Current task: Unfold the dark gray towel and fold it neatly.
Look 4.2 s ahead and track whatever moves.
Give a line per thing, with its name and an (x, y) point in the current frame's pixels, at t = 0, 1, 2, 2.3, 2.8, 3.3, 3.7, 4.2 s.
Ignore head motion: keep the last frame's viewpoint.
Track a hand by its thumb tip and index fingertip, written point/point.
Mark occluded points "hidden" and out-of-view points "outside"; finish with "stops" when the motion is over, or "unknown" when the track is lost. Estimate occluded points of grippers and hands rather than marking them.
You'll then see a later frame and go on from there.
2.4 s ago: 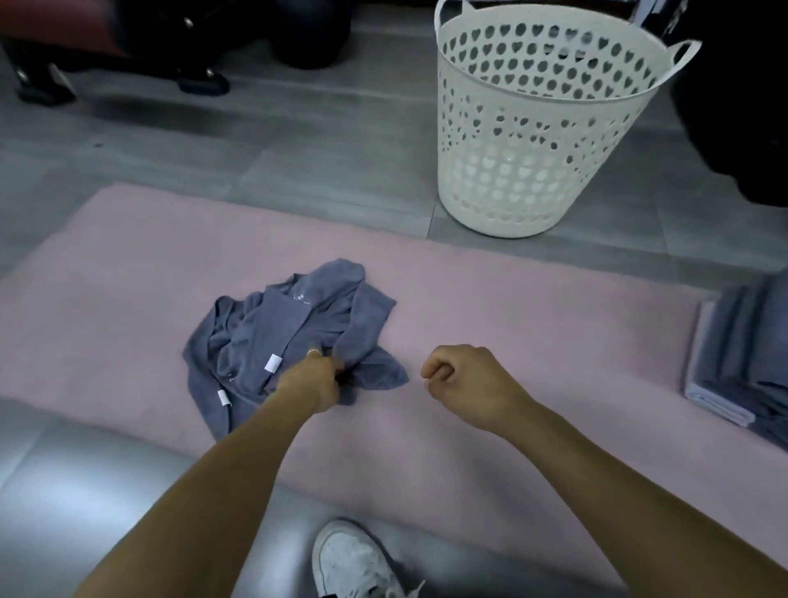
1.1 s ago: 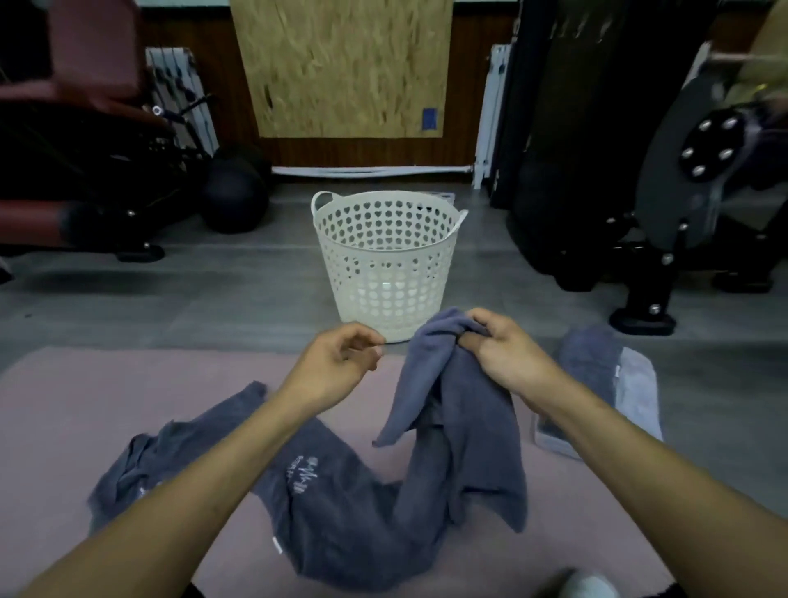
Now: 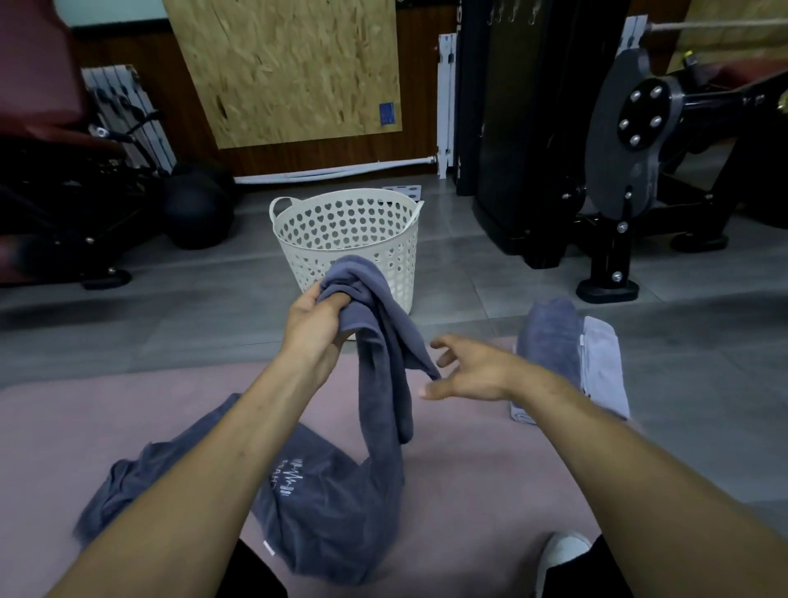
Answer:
dark gray towel with white logo: (369, 444) (339, 452) (361, 451) (371, 459) (355, 412) (278, 291) (365, 215) (408, 123)
left hand: (346, 297)/(353, 275) (311, 297)/(313, 277) (322, 341)/(318, 345) (319, 344)/(335, 347) (298, 253)/(298, 232) outside outside outside
right hand: (417, 391)/(427, 344) (405, 348)/(405, 357) (466, 319)/(450, 319) (463, 308)/(448, 319) (479, 196)/(457, 184) outside outside outside

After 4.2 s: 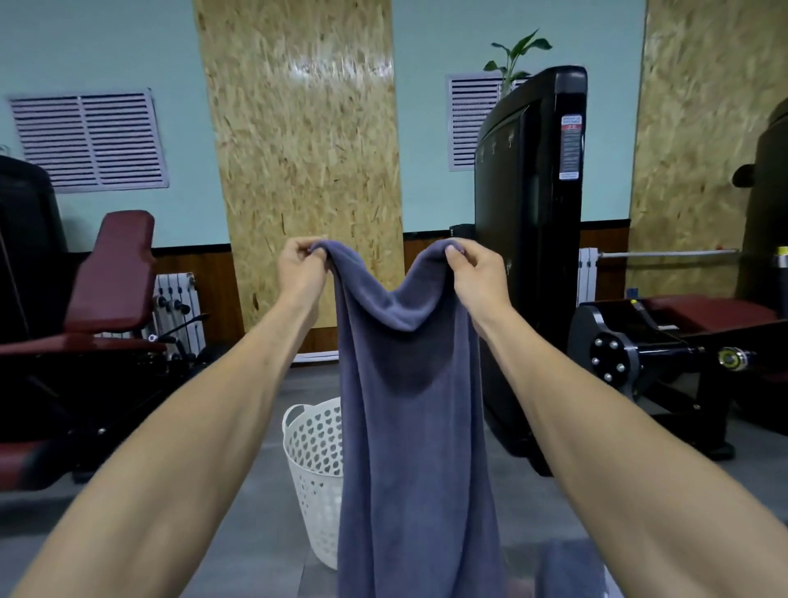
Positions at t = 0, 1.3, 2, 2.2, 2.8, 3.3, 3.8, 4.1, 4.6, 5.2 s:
dark gray towel with white logo: (412, 444) outside outside outside outside outside outside outside outside outside
left hand: (320, 256)/(324, 246) outside outside outside outside outside outside outside outside outside
right hand: (451, 251)/(437, 247) outside outside outside outside outside outside outside outside outside

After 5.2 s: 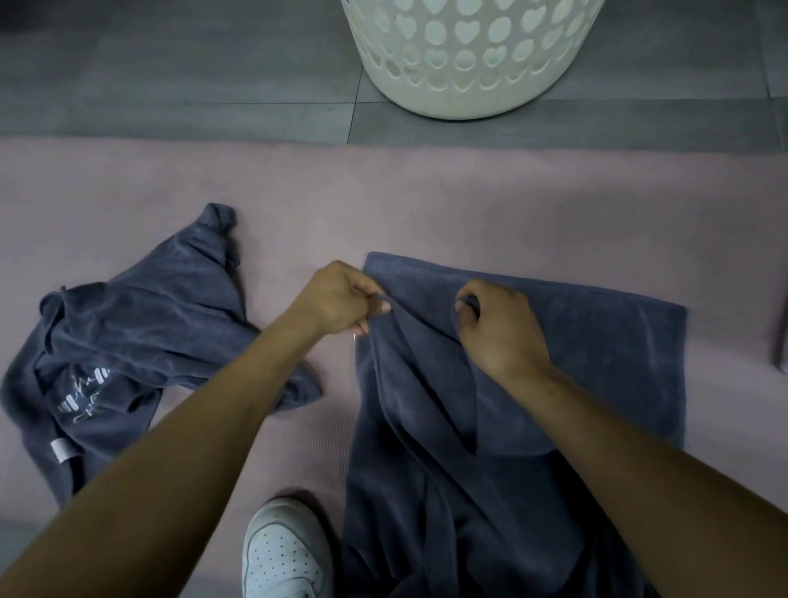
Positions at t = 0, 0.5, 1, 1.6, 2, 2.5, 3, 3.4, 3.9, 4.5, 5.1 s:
dark gray towel with white logo: (507, 438) (510, 431) (507, 428) (543, 459) (543, 458) (530, 487) outside hidden hidden hidden outside
left hand: (384, 304)/(385, 302) (380, 261)/(375, 256) (405, 261)/(400, 261) (594, 294)/(584, 295) (578, 315)/(570, 318) (557, 313)/(568, 322) unknown
right hand: (464, 298)/(462, 309) (483, 293)/(475, 300) (509, 295)/(503, 303) (673, 311)/(670, 310) (670, 308)/(680, 313) (673, 342)/(677, 337) unknown

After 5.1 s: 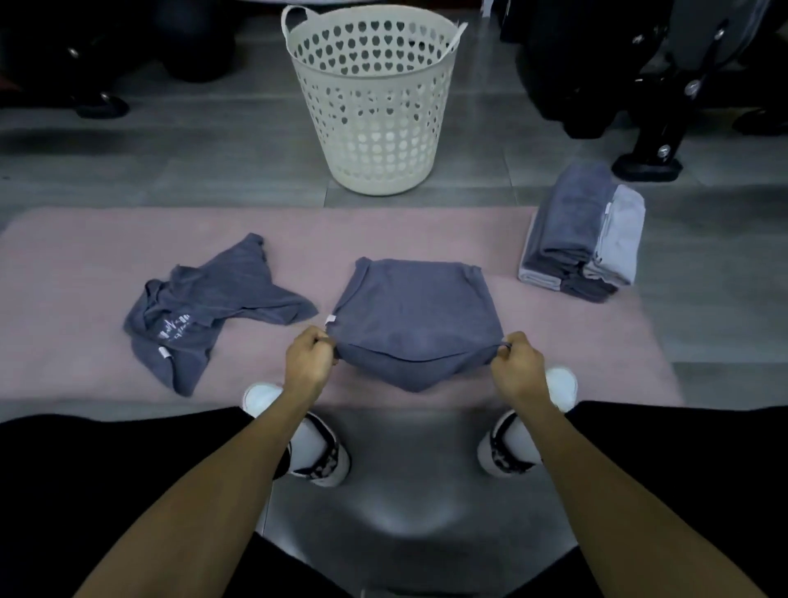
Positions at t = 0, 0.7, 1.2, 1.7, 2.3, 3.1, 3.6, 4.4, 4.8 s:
dark gray towel with white logo: (415, 321) (407, 338) (407, 335) (408, 332) (406, 335) (414, 344) (416, 341) (413, 348) (411, 347)
left hand: (325, 346)/(333, 351) (342, 302)/(348, 307) (349, 268)/(366, 261) (355, 266)/(356, 260) (325, 261)/(335, 256) (419, 309)/(442, 274) stops
right hand: (506, 354)/(505, 350) (443, 308)/(435, 315) (406, 274)/(402, 275) (395, 285)/(398, 263) (393, 288)/(398, 262) (485, 282)/(471, 271) (496, 267)/(493, 266) (485, 271)/(489, 274) (491, 270)/(497, 275)

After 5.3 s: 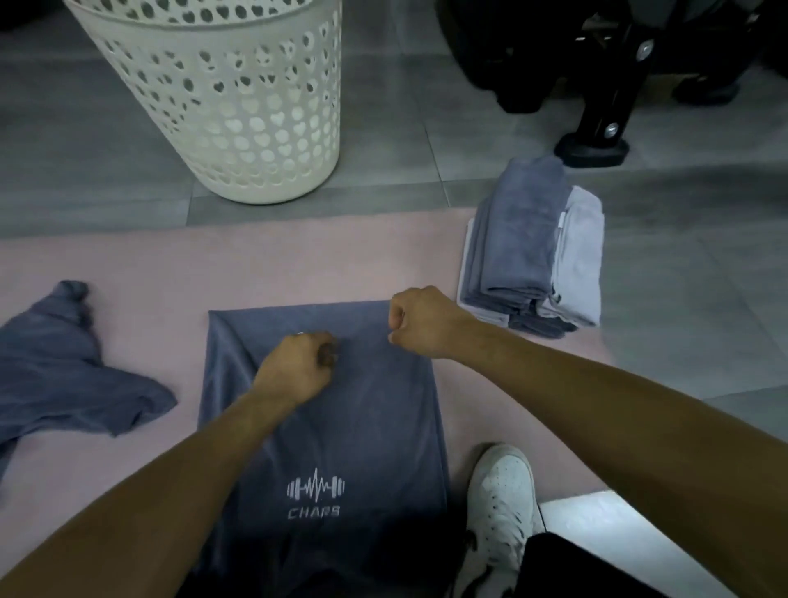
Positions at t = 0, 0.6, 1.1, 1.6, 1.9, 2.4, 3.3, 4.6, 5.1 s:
dark gray towel with white logo: (323, 438) (323, 438) (321, 438) (314, 425) (311, 421) (307, 426) (304, 464) (276, 210) (297, 436)
left hand: (326, 357)/(333, 350) (280, 597)/(297, 597) outside outside (178, 594)/outside outside (192, 592)/outside outside (74, 566)/(67, 570)
right hand: (393, 330)/(395, 324) (446, 566)/(446, 578) (434, 553)/(438, 555) (366, 556)/(369, 552) (358, 553)/(364, 547) (362, 560)/(363, 564) (404, 564)/(382, 564) outside (475, 530)/(469, 521)

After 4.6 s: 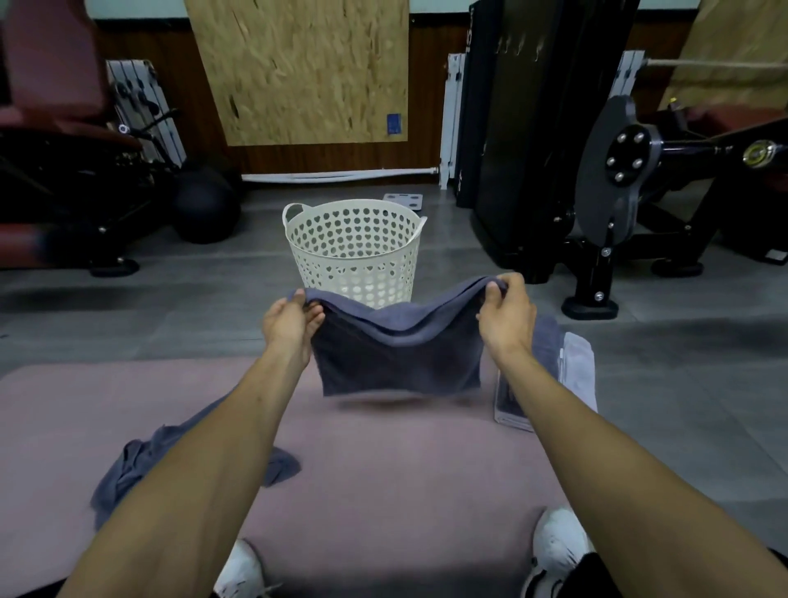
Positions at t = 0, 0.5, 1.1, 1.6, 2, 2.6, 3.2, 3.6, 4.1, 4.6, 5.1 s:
dark gray towel with white logo: (400, 339) (395, 478) (395, 482) (394, 473) (408, 466) (412, 458) (414, 458) (407, 469) (405, 466) (407, 466) (393, 427)
left hand: (304, 293)/(306, 297) (292, 512)/(293, 510) (320, 468)/(328, 465) (415, 446)/(420, 443) (461, 439)/(458, 436) (459, 441)/(463, 437) (470, 443)/(471, 432) (462, 426)/(460, 428) (466, 430)/(466, 430) (462, 421)/(460, 420) (402, 367)/(405, 369)
right hand: (494, 283)/(489, 288) (503, 501)/(500, 502) (476, 462)/(481, 468) (462, 445)/(456, 441) (466, 438)/(464, 431) (469, 443)/(468, 443) (476, 441)/(471, 435) (479, 453)/(477, 454) (477, 469)/(478, 471) (478, 463)/(477, 470) (461, 410)/(458, 418)

